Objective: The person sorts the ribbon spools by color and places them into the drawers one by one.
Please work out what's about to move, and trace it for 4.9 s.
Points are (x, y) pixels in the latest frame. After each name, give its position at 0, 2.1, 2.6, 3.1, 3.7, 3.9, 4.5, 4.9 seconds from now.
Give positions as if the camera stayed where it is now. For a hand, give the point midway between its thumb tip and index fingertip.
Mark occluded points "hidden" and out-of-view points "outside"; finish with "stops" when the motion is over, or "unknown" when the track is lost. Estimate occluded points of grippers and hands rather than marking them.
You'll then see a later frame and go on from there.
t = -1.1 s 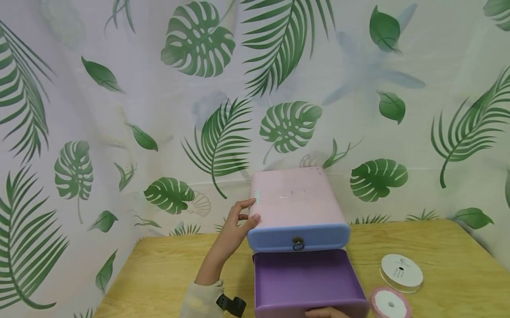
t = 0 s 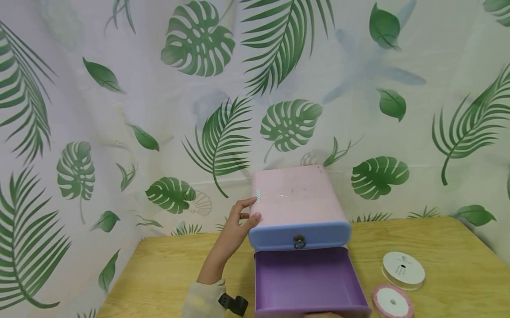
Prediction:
pink ribbon spool: (393, 302) (393, 302) (393, 302) (392, 302) (391, 301) (390, 302) (393, 300) (393, 290)

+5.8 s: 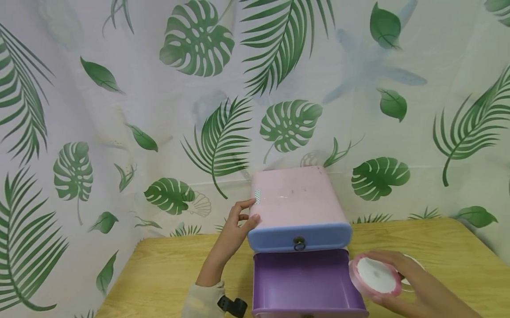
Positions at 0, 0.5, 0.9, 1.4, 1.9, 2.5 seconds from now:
pink ribbon spool: (375, 276) (350, 277) (332, 281) (315, 283) (311, 287) (304, 292)
right hand: (366, 263) (345, 266) (328, 271) (311, 275) (307, 278) (305, 279)

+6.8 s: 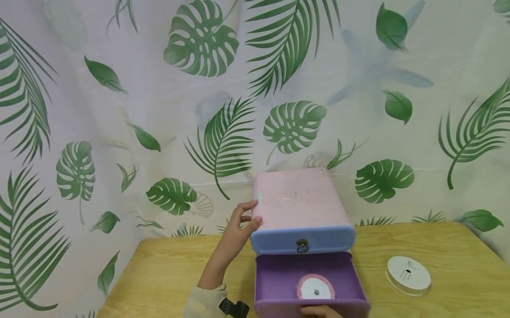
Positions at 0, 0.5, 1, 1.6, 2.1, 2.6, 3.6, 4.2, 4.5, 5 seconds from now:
light purple drawer with ring pull: (310, 286) (309, 284) (310, 279) (308, 273) (306, 267) (305, 263) stops
right hand: (308, 301) (310, 298) (310, 286) (305, 275) (306, 264) (305, 258) (318, 274) (311, 275) (311, 275) (301, 276)

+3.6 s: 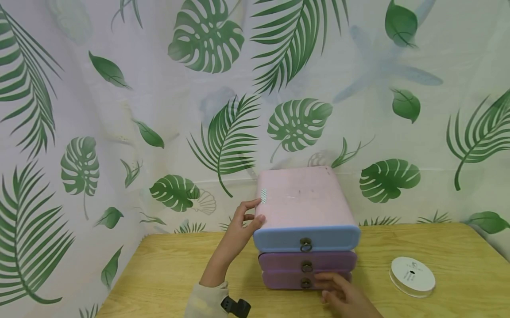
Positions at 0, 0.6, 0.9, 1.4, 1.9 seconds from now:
right hand: (321, 274) (314, 275) (313, 274) (303, 275) (302, 274)

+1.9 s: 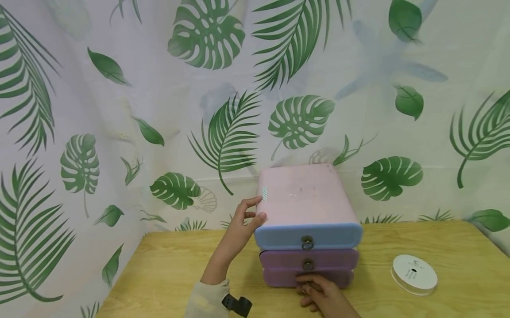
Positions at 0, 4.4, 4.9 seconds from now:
dark purple drawer with ring pull: (308, 279) (312, 296) (312, 296)

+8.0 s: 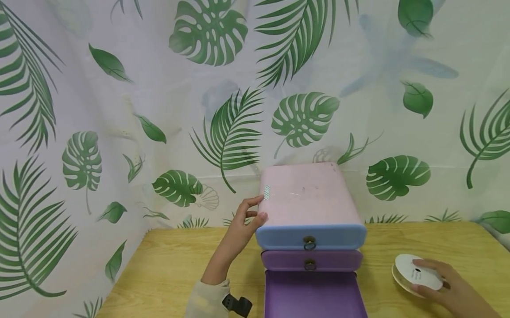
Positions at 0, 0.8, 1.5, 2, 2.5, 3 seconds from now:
white ribbon spool: (418, 275) (417, 276) (384, 288) (355, 294) (325, 301) (319, 298)
right hand: (407, 259) (406, 264) (381, 277) unknown

